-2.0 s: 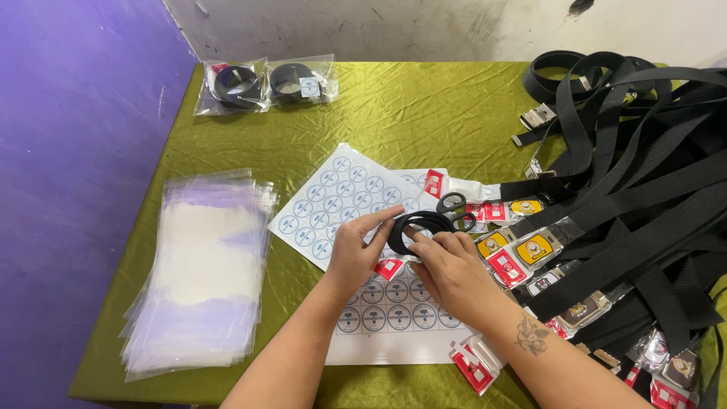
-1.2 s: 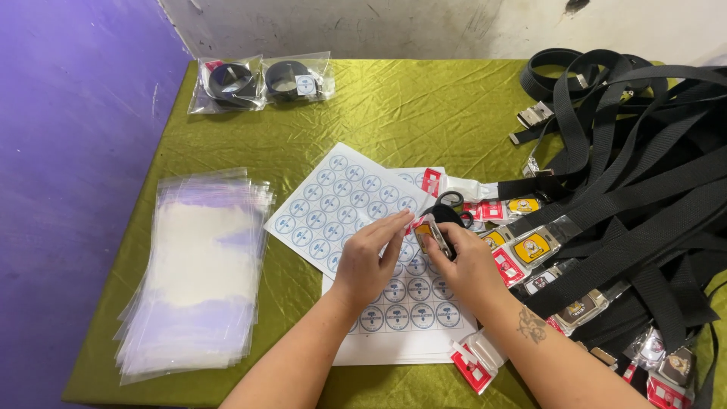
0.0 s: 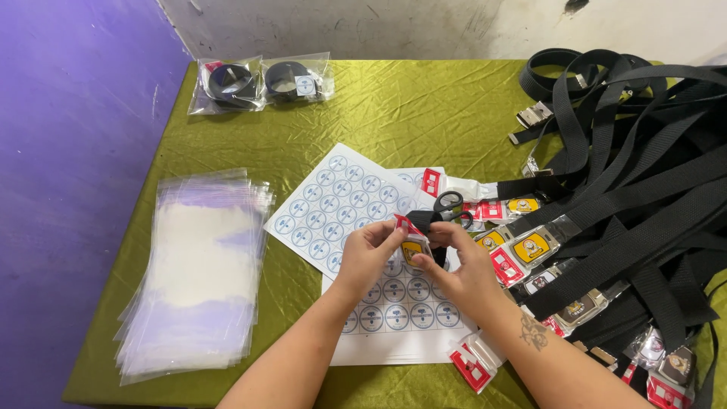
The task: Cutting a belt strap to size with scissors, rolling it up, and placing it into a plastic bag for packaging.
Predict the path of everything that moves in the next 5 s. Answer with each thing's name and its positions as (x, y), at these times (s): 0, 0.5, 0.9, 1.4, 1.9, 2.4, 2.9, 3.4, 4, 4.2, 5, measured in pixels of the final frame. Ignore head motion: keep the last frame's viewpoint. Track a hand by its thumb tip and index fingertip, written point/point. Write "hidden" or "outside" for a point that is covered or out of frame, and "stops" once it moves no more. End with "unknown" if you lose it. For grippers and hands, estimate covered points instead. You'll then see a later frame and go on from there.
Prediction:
coiled black belt with yellow buckle and red tag: (419, 237) (426, 242) (415, 241) (449, 222) (453, 221) (450, 221) (413, 254) (417, 246) (427, 243) stops
clear plastic bag: hidden hidden hidden hidden (355, 174) (352, 170) (351, 173) (342, 168) (355, 165) (361, 159) (365, 149)
left hand: (404, 231)/(408, 232) (418, 238)/(417, 230) (408, 233)/(407, 229) (382, 233)/(395, 216) (380, 241)/(396, 228) (381, 248)/(385, 232) (382, 245)/(389, 218) (388, 254)/(407, 220) (414, 253)/(438, 226) (418, 257)/(441, 230) (417, 237)/(362, 196)
right hand: (415, 256)/(430, 226) (439, 244)/(453, 227) (408, 277)/(417, 222) (436, 238)/(468, 192) (438, 235)/(474, 190) (437, 236)/(469, 189) (408, 286)/(408, 230) (405, 273)/(416, 218) (413, 262)/(432, 215) (413, 260)/(431, 213) (414, 254)/(438, 210)

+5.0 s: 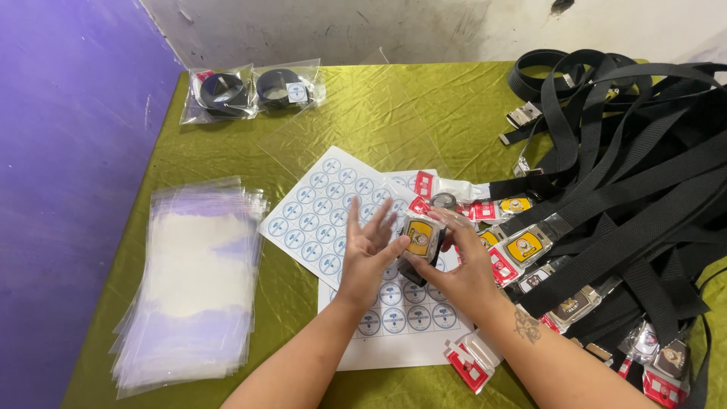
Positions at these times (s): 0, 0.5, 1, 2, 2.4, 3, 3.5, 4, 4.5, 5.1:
coiled black belt with yellow buckle and red tag: (423, 242) (415, 241) (410, 242) (401, 228) (395, 227) (397, 221) (392, 221) (394, 221) (393, 225) (375, 210)
clear plastic bag: (358, 152) (365, 167) (352, 176) (355, 190) (360, 192) (371, 196) (351, 188) (383, 200) (390, 210) (382, 208)
left hand: (411, 239)/(357, 199) (419, 240)/(406, 213) (426, 246)/(413, 224) (380, 219)/(405, 224) (388, 226)/(393, 220) (422, 255)/(410, 232) (371, 217)/(371, 194) (424, 247)/(410, 239) (358, 213)/(379, 203) (359, 209)/(371, 199)
right hand: (409, 256)/(432, 212) (410, 261)/(427, 212) (401, 265)/(421, 220) (401, 269)/(397, 248) (408, 265)/(401, 254) (417, 257)/(403, 238) stops

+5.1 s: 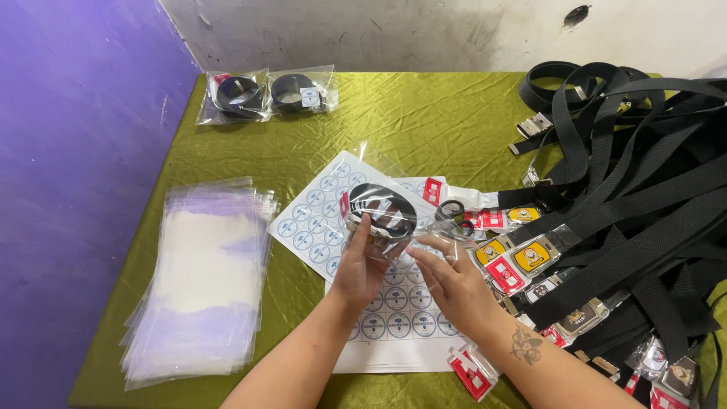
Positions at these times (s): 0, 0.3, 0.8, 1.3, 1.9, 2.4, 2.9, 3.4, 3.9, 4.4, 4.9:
coiled black belt with yellow buckle and red tag: (382, 215) (403, 213) (408, 211) (410, 218) (407, 217) (411, 220) (415, 222) (413, 223) (408, 214) (343, 194) (358, 182)
clear plastic bag: (389, 212) (412, 226) (421, 227) (431, 234) (432, 237) (434, 241) (436, 250) (437, 258) (428, 250) (373, 209) (402, 186)
left hand: (366, 213)/(378, 204) (399, 238)/(402, 223) (398, 245)/(402, 223) (418, 251)/(422, 221) (423, 258)/(417, 220) (412, 243)/(412, 218) (386, 225)/(402, 220) (408, 238)/(413, 230) (395, 232)/(399, 228) (335, 203)/(342, 202) (320, 196)/(334, 193)
right hand: (421, 266)/(408, 248) (420, 260)/(412, 247) (429, 252)/(439, 216) (427, 253)/(431, 223) (429, 252)/(425, 223) (419, 257)/(420, 236) (416, 260)/(414, 232) (416, 264)/(412, 237) (423, 255)/(417, 226) (423, 259)/(412, 245) (468, 220)/(453, 213)

